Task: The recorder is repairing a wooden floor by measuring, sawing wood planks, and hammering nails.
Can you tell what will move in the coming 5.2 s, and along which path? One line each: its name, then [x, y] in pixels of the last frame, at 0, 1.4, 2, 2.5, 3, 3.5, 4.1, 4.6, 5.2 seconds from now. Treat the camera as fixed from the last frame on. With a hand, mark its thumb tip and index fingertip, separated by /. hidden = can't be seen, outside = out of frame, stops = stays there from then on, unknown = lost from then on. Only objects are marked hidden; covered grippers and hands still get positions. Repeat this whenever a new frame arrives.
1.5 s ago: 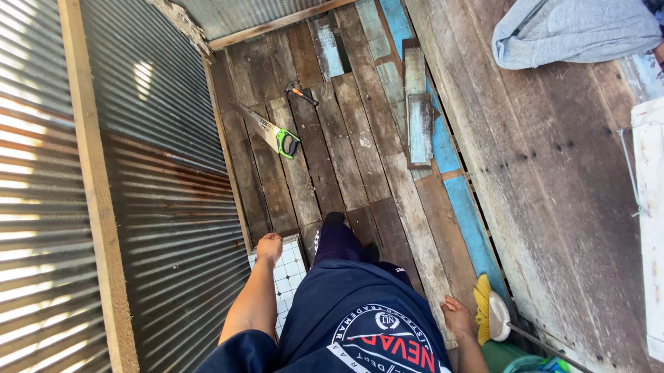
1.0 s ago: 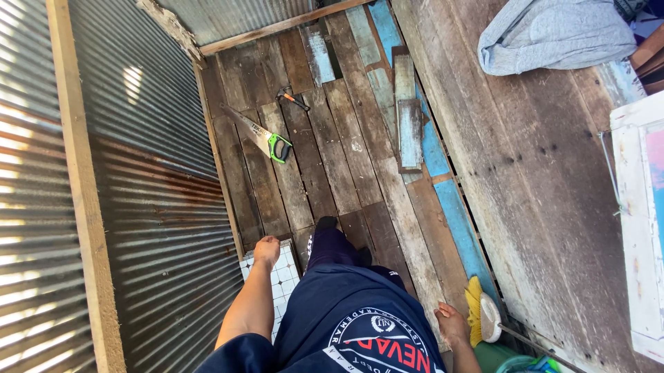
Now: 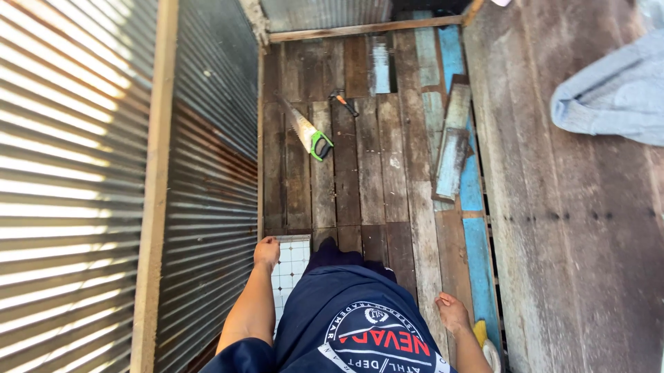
left hand: [277, 237]/[278, 238] [279, 56]/[252, 21] [300, 57]/[303, 58] [332, 104]/[323, 105] [319, 134]/[310, 142] [348, 106]/[338, 103] [356, 101]/[354, 92] [341, 97]/[342, 94] [328, 97]/[327, 95]
right hand: [435, 295]/[438, 291] [448, 12]/outside [495, 16]/[473, 22] [461, 51]/[464, 21] [454, 61]/[449, 39] [429, 76]/[428, 58] [402, 100]/[398, 89] [413, 115]/[410, 106] [412, 114]/[412, 105]

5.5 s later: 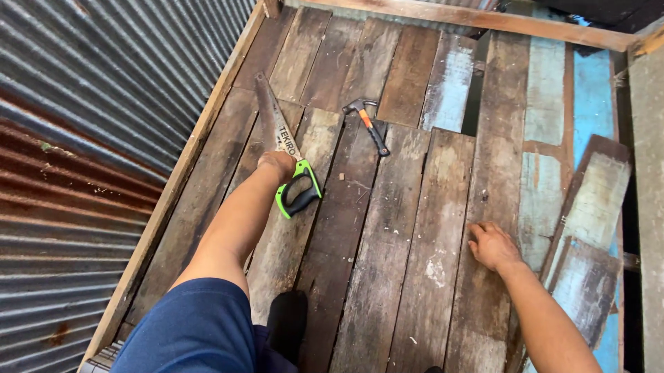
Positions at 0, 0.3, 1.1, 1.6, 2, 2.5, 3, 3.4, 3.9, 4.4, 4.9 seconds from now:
pair of stacked weathered blue-painted planks: [581, 259] [581, 259] [581, 259] [581, 259] [554, 262] [548, 256] [550, 261] [545, 263] [464, 232] [415, 214] [409, 218]
left hand: [284, 171]/[287, 169] [300, 181]/[300, 179] [372, 182]/[369, 177] [372, 179]/[365, 170] [306, 169]/[304, 160] [348, 176]/[348, 171] [348, 172]/[345, 171] [350, 169]/[345, 167] [423, 201]/[405, 195] [423, 223]/[416, 225] [408, 221]/[387, 233]
right hand: [470, 242]/[470, 223] [471, 242]/[467, 221] [472, 242]/[472, 222] [482, 255]/[484, 231] [523, 289]/[599, 299] [523, 255]/[590, 266] [536, 275]/[577, 300] [540, 286]/[541, 307] [475, 255]/[475, 258] [451, 238]/[457, 247] [534, 288]/[598, 280]

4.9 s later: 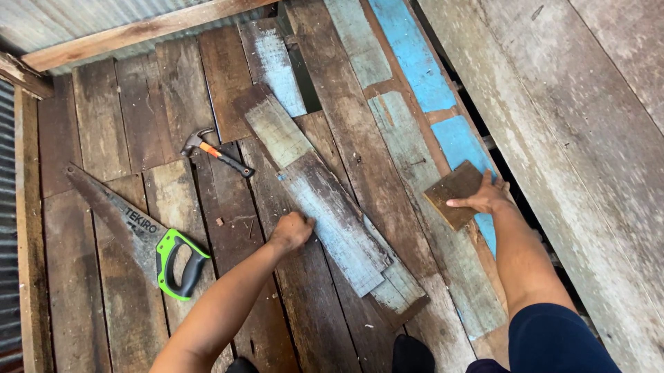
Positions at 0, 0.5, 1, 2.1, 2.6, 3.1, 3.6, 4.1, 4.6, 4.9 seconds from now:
pair of stacked weathered blue-painted planks: [323, 202] [323, 202] [323, 202] [323, 202] [323, 202] [313, 199] [342, 200] [439, 303] outside outside
small square brown wood piece: [459, 194] [448, 184] [346, 208] [335, 218] [331, 209] [316, 214] [355, 238] [457, 366] outside outside
left hand: [314, 218]/[304, 239] [310, 200]/[300, 206] [317, 198]/[319, 188] [320, 181]/[319, 179] [286, 183]/[275, 192] [298, 198]/[288, 213] [354, 170]/[353, 161] [478, 271]/[476, 267] outside outside
right hand: [449, 206]/[490, 169] [453, 173]/[457, 163] [331, 197]/[327, 183] [322, 192]/[321, 192] [343, 214]/[370, 192] [326, 223]/[356, 203] [359, 247]/[386, 218] outside/[509, 340] outside outside

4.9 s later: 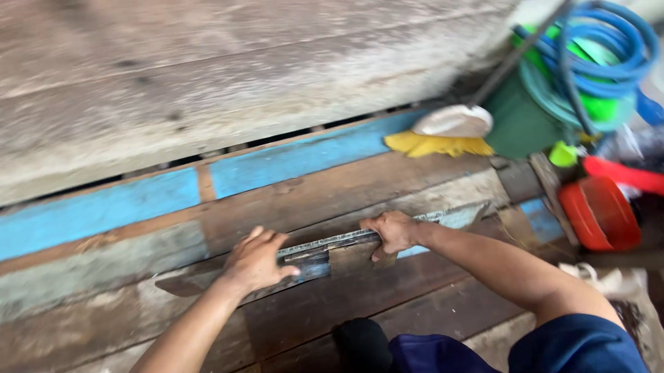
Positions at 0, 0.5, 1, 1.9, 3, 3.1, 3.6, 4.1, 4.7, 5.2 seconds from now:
pair of stacked weathered blue-painted planks: [327, 254] [448, 216] [576, 247] [623, 207] outside outside outside outside stops
small square brown wood piece: [358, 256] [476, 241] [589, 269] [616, 210] outside outside outside outside stops
white cloth bag with a pile of rusty nails: [620, 309] [620, 309] [620, 309] [620, 309] [620, 309] [620, 309] [620, 309] [620, 309] [657, 318] [584, 308]
left hand: [299, 275]/[283, 235] [281, 198]/[281, 187] [449, 170]/[469, 162] [497, 165]/[505, 163] [408, 198]/[411, 199] [413, 197]/[416, 197] [445, 184]/[449, 185] [443, 194]/[449, 191] [483, 211]/[483, 213] [545, 269]/[517, 254]
right hand: [376, 260]/[367, 235] [491, 259]/[506, 235] [595, 287]/[623, 278] [615, 218]/[623, 231] outside [645, 164]/outside [576, 217]/[562, 192] [549, 204]/[565, 201] [586, 296]/[588, 288] [524, 314]/[529, 308]

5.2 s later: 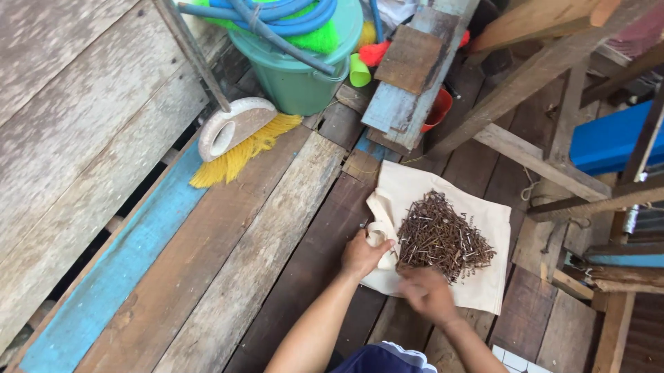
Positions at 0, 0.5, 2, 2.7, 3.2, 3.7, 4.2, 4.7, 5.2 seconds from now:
white cloth bag with a pile of rusty nails: [440, 238] [442, 251] outside outside outside stops
left hand: [393, 240]/[374, 233] [378, 255]/[378, 251] outside outside outside outside outside outside outside
right hand: [403, 286]/[404, 276] [505, 254]/[510, 261] [105, 319]/[104, 315] [124, 319]/[125, 307] outside outside outside outside outside

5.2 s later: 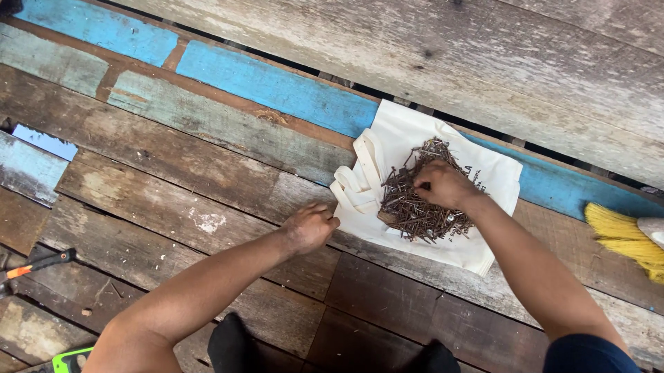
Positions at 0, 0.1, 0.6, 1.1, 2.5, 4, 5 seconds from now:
left hand: [326, 227]/[331, 222] [326, 228]/[329, 222] [328, 224]/[335, 216] [320, 224]/[324, 217] [336, 198]/[335, 192] [341, 204]/[352, 188] [340, 208]/[346, 198]
right hand: [417, 194]/[416, 187] [424, 201]/[422, 193] [424, 151]/[423, 146] [404, 166]/[402, 164] [425, 224]/[425, 202] [423, 242]/[415, 237] [415, 226]/[407, 221]

